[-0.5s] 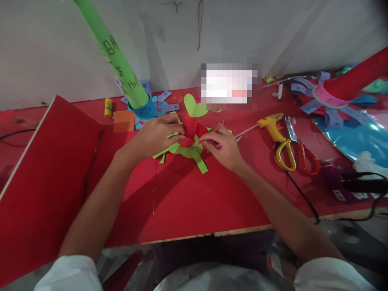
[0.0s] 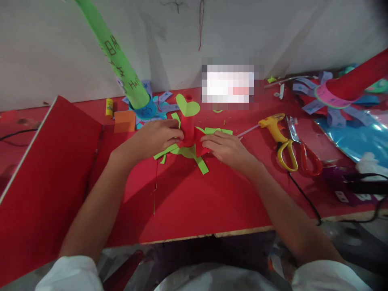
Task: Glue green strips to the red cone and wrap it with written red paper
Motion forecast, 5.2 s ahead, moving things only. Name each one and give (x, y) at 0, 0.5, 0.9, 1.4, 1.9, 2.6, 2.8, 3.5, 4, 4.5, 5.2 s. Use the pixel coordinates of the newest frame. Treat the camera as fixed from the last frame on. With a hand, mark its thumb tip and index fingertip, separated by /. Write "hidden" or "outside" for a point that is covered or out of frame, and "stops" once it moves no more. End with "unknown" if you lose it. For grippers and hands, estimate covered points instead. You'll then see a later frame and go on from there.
red paper cone with green heart and strips: (190, 129) (190, 128) (194, 126) (196, 125) (197, 125) (202, 124) (203, 125) (205, 128) (203, 126) (194, 120) (196, 131)
red paper piece with writing: (201, 141) (199, 137) (197, 143) (202, 143) (201, 143) (202, 143) (199, 143) (196, 138) (195, 137) (195, 133) (196, 142)
right hand: (210, 145)/(201, 150) (207, 144)/(199, 140) (202, 147)/(196, 140) (199, 144)/(198, 139) (200, 141)/(198, 144) (201, 140)/(199, 142) (200, 139)/(203, 143) (200, 137)/(208, 143) (205, 133)/(211, 126) (201, 137)/(202, 121) (198, 144)/(197, 125)

